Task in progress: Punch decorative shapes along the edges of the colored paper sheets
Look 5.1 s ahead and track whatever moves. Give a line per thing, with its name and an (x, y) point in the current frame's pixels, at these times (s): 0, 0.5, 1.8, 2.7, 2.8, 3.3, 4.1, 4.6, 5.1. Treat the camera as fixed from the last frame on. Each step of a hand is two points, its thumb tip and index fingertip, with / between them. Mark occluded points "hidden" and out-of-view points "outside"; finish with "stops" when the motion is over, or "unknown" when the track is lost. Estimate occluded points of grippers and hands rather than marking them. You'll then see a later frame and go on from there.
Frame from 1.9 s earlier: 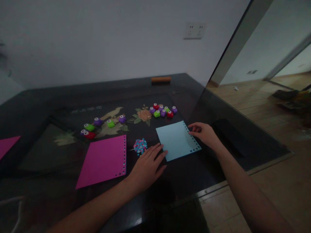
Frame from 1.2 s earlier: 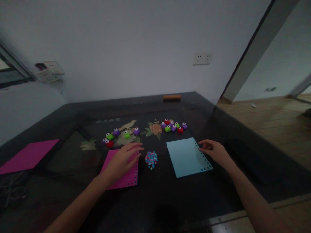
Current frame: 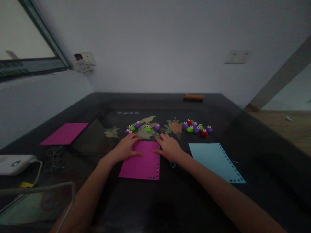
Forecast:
magenta paper sheet with punched edge: (142, 159) (142, 159) (143, 154) (167, 146) (166, 145) (168, 147) (173, 152) (178, 147) (181, 142)
left hand: (143, 154)/(143, 140) (144, 154)/(144, 140) (137, 136)/(136, 134) (161, 152)/(153, 169) (160, 151)/(152, 168) (161, 155)/(153, 170) (165, 160)/(157, 174) (157, 149)/(156, 157) (145, 138)/(146, 135)
right hand: (153, 150)/(155, 140) (155, 150)/(155, 140) (156, 147)/(159, 148) (194, 139)/(189, 143) (197, 142)/(190, 146) (186, 155)/(187, 157) (183, 160)/(182, 160) (185, 155)/(183, 153) (188, 151)/(187, 150)

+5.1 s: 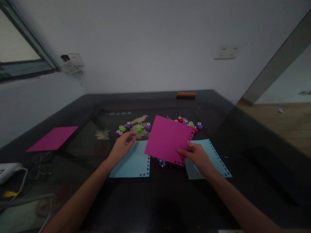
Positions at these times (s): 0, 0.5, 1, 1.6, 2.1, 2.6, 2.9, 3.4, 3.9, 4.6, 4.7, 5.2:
magenta paper sheet with punched edge: (169, 140) (171, 139) (171, 139) (178, 131) (175, 132) (174, 134) (174, 133) (175, 132) (172, 131) (167, 132) stops
green craft punch: (139, 129) (139, 129) (141, 127) (156, 146) (164, 159) (169, 166) (167, 164) stops
left hand: (135, 138)/(137, 135) (142, 130)/(139, 126) (144, 129)/(141, 124) (161, 149)/(158, 141) (168, 162)/(168, 153) (174, 173)/(171, 164) (171, 170)/(169, 161) (172, 170)/(169, 161) (170, 169)/(169, 156) (170, 167)/(168, 163) stops
right hand: (176, 150)/(176, 148) (178, 148)/(177, 146) (179, 148)/(177, 146) (185, 144)/(184, 144) (181, 144)/(181, 145) (176, 150)/(178, 152) (176, 151)/(178, 151) (176, 151)/(178, 151) (176, 153)/(177, 152) (171, 154)/(171, 157) (171, 154)/(172, 157) (172, 155)/(174, 158)

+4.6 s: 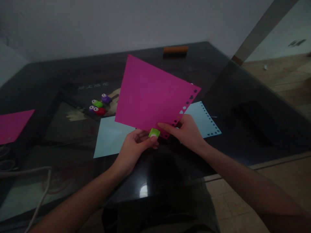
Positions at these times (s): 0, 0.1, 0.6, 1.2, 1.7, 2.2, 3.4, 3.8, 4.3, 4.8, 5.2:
magenta paper sheet with punched edge: (152, 97) (153, 98) (155, 97) (153, 97) (154, 97) (152, 96) (152, 94) (150, 93) (156, 97) (157, 98) (160, 95)
left hand: (159, 138)/(156, 133) (158, 137)/(156, 133) (158, 137)/(156, 134) (158, 136)/(156, 131) (157, 136)/(156, 132) (158, 136)/(156, 131) (158, 136)/(156, 128) (158, 135)/(157, 126) (158, 133)/(156, 128) (158, 134)/(155, 126) (156, 134)/(153, 128)
right hand: (158, 124)/(159, 126) (159, 124)/(160, 127) (160, 124)/(163, 127) (158, 125)/(163, 126) (158, 125)/(163, 126) (158, 125)/(162, 126) (158, 126)/(161, 124) (158, 126)/(161, 123) (158, 126)/(161, 125) (159, 124)/(160, 123) (160, 121)/(161, 119)

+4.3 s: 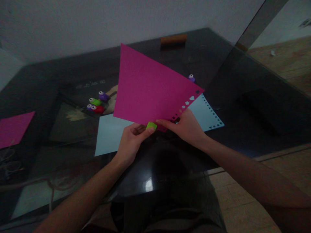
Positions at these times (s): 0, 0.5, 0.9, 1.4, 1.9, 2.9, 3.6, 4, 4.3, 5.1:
magenta paper sheet with punched edge: (152, 90) (153, 91) (156, 88) (162, 82) (162, 80) (166, 80) (171, 76) (221, 63) (229, 57) (240, 53)
green craft punch: (151, 127) (151, 126) (150, 126) (148, 127) (146, 127) (146, 122) (143, 123) (144, 123) (142, 114) (164, 73)
left hand: (156, 128)/(155, 123) (156, 129)/(154, 122) (155, 130)/(152, 123) (152, 132)/(150, 119) (147, 132)/(151, 119) (150, 127)/(149, 116) (149, 124)/(150, 118) (150, 126)/(149, 118) (148, 117)/(147, 109) (166, 76)/(167, 68)
right hand: (156, 121)/(160, 120) (157, 118)/(159, 118) (159, 116)/(159, 113) (163, 111)/(163, 108) (163, 111)/(164, 108) (168, 106)/(167, 109) (178, 96)/(175, 97) (217, 83)/(214, 83) (227, 77)/(224, 76) (239, 73)/(233, 73)

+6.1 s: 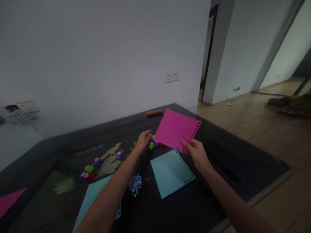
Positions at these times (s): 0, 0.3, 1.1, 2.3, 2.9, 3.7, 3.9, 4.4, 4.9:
magenta paper sheet with punched edge: (177, 130) (165, 143) (161, 156) (172, 168) (173, 169) stops
left hand: (153, 133)/(151, 130) (145, 138)/(151, 142) (151, 162)/(155, 164) (155, 185)/(154, 170) (159, 190)/(156, 171) stops
right hand: (181, 141)/(181, 139) (172, 151)/(170, 150) (172, 152)/(173, 150) (179, 159)/(178, 154) (179, 161)/(177, 155) (180, 156)/(180, 154) stops

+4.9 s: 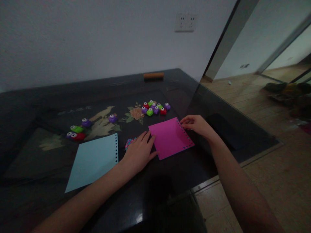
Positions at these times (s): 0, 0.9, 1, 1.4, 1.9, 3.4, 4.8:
left hand: (157, 151)/(155, 136) (153, 155)/(163, 144) (153, 155)/(163, 144) (154, 155)/(163, 144) (155, 155)/(163, 145) (88, 144)/(93, 138) (96, 156)/(96, 138)
right hand: (182, 126)/(181, 124) (182, 128)/(183, 127) (182, 129)/(182, 127) (182, 129)/(182, 127) (182, 129)/(183, 128) (133, 124)/(135, 126) (114, 137)/(116, 138)

